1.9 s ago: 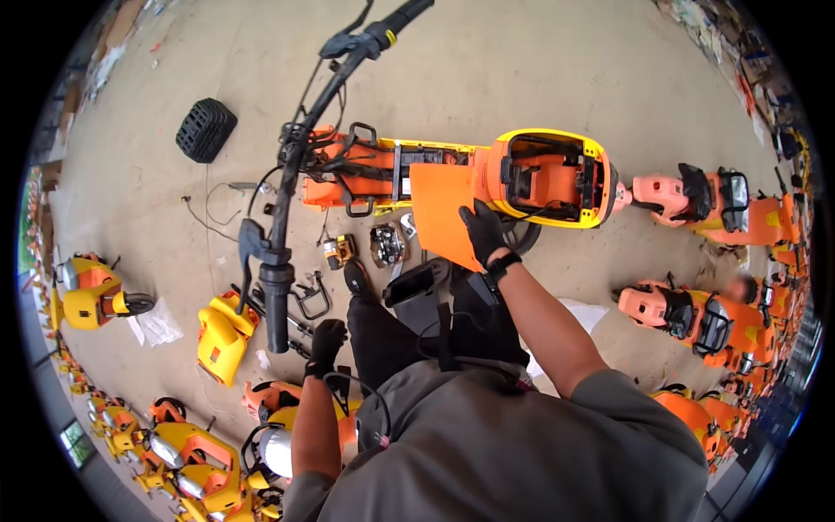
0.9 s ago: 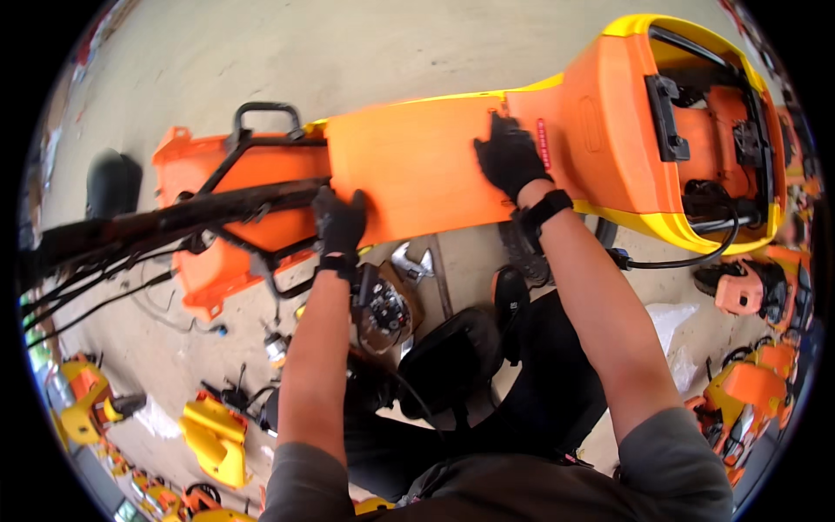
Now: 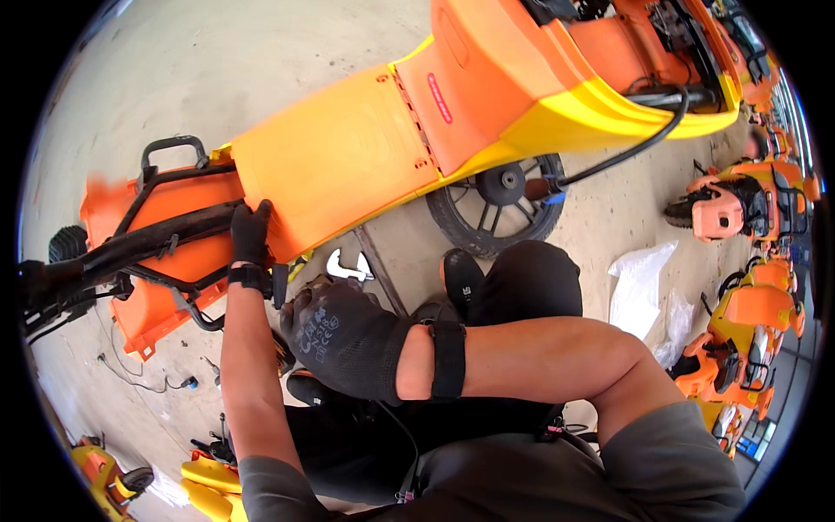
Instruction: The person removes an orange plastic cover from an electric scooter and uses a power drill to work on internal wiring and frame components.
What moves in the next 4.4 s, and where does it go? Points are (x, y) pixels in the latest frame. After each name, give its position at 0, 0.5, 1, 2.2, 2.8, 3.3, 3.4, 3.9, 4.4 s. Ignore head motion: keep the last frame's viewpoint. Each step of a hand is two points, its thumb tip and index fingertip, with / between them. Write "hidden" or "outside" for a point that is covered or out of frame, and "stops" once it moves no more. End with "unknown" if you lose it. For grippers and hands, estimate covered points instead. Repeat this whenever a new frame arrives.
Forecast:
orange plastic footboard cover: (333, 159) (334, 153) (329, 152) (334, 155) (340, 169) (335, 168) (333, 164) (274, 161) (248, 233)
left hand: (268, 199)/(262, 207) (281, 190)/(270, 198) (274, 192)/(260, 199) (289, 192)/(268, 182) (283, 201)/(271, 201) (275, 201)/(269, 205) (266, 194)/(263, 202) (175, 186)/(174, 180) (145, 335)/(135, 310)
right hand: (326, 345)/(317, 326) (359, 365)/(360, 345) (352, 345)/(343, 338) (337, 83)/(354, 71) (342, 104)/(358, 59) (340, 100)/(359, 55) (337, 88)/(362, 49) (359, 50)/(381, 59) (350, 120)/(334, 115)

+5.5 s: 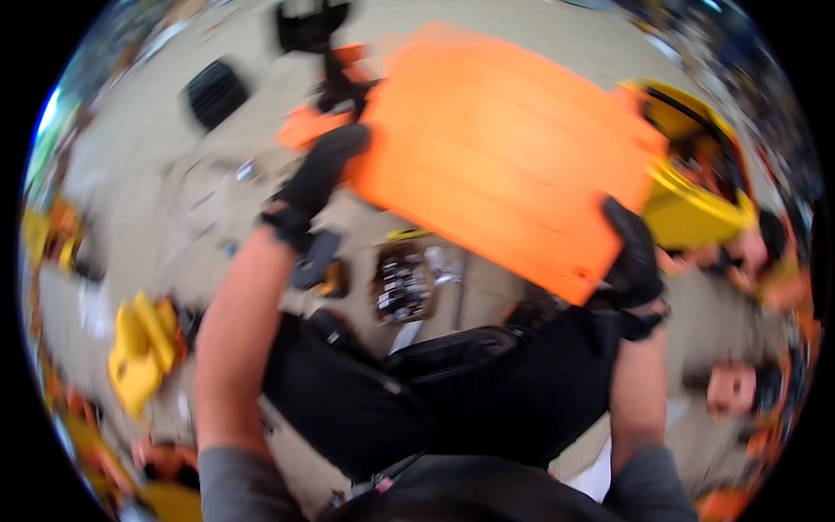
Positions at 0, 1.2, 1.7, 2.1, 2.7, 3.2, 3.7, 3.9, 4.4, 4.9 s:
orange plastic footboard cover: (502, 159) (131, 393) (168, 428) (134, 424) (127, 415) (164, 431) (152, 419) (151, 407) (152, 406) (142, 403)
left hand: (349, 148)/(365, 134) (150, 411)/(148, 399) (188, 427)/(180, 422) (160, 428)/(151, 429) (158, 427)/(150, 422) (184, 449)/(177, 447) (176, 436)/(171, 437) (165, 425)/(169, 428) (169, 425)/(170, 425) (165, 432)/(163, 434)
right hand: (597, 247)/(606, 212) (433, 194)/(424, 186) (431, 215)/(425, 207) (408, 225)/(403, 220) (373, 244)/(372, 241) (364, 247)/(364, 245) (372, 244)/(373, 245) (372, 242)/(374, 243) (363, 250)/(366, 249) (356, 258)/(358, 259)

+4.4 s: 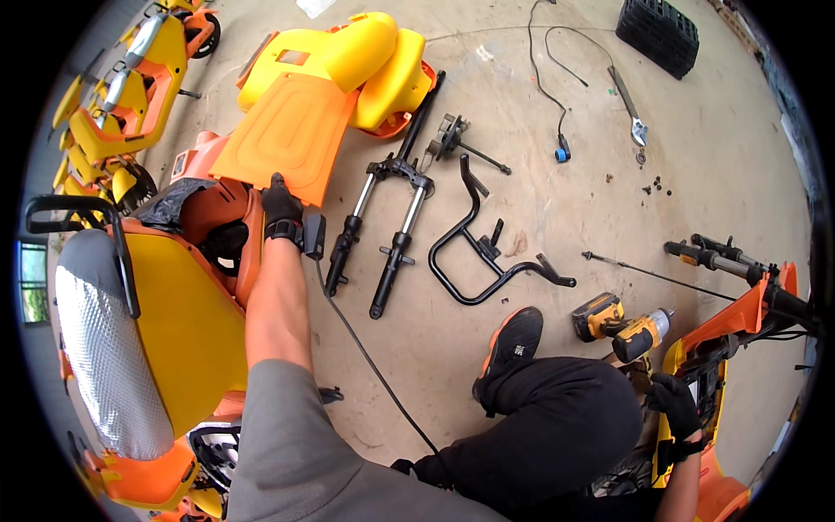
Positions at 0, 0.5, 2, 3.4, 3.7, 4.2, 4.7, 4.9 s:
orange plastic footboard cover: (287, 136) (281, 122) (262, 111) (299, 101) (294, 136) (322, 199) (322, 199) hidden
left hand: (281, 173)/(280, 171) (267, 174)/(262, 172) (233, 136)/(232, 135) (316, 146)/(313, 152) (335, 170)/(332, 157) (410, 214)/(409, 206) (613, 265)/(614, 243) (741, 311)/(737, 284)
right hand: (657, 386)/(654, 380) (647, 380)/(642, 374) (644, 383)/(639, 377) (647, 402)/(644, 395) (649, 397)/(646, 389) (665, 400)/(662, 391) (678, 422)/(679, 409) (683, 425)/(686, 413)

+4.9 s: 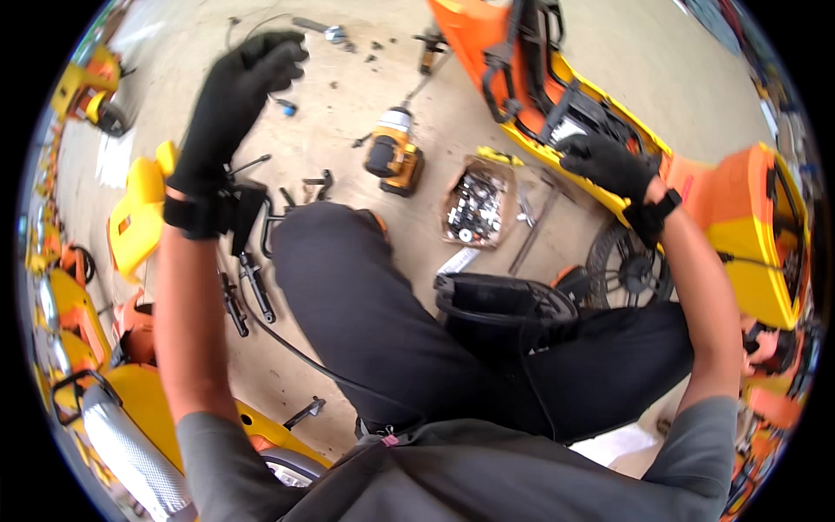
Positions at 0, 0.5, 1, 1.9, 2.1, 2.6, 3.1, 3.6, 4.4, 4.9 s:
left hand: (289, 53)/(305, 42) (479, 165)/(477, 148) (439, 154)/(437, 137) (453, 77)/(443, 73) (446, 73)/(438, 68) (459, 80)/(452, 73) (457, 81)/(452, 72) (457, 82)/(451, 72) (452, 83)/(443, 77) (446, 88)/(437, 83)
right hand: (569, 165)/(566, 154) (610, 218)/(611, 209) (585, 209)/(585, 196) (566, 190)/(565, 185) (567, 185)/(566, 180) (578, 189)/(580, 186) (579, 186)/(578, 179) (585, 179)/(585, 175) (583, 183)/(583, 178) (580, 185)/(582, 179)

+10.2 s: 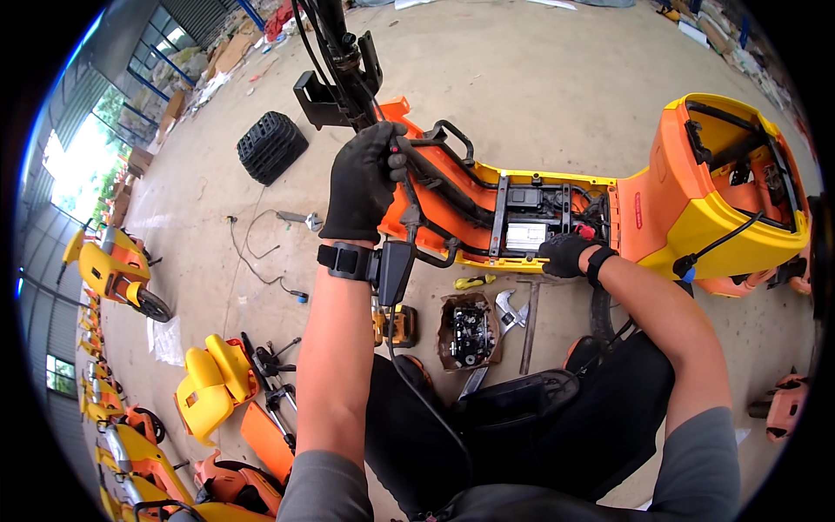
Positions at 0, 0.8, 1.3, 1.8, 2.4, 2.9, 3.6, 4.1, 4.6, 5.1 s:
left hand: (382, 127)/(400, 128) (354, 153)/(361, 149) (388, 162)/(389, 160) (396, 172)/(398, 169) (407, 178)/(405, 175) (450, 246)/(441, 239) (433, 243)/(424, 235) stops

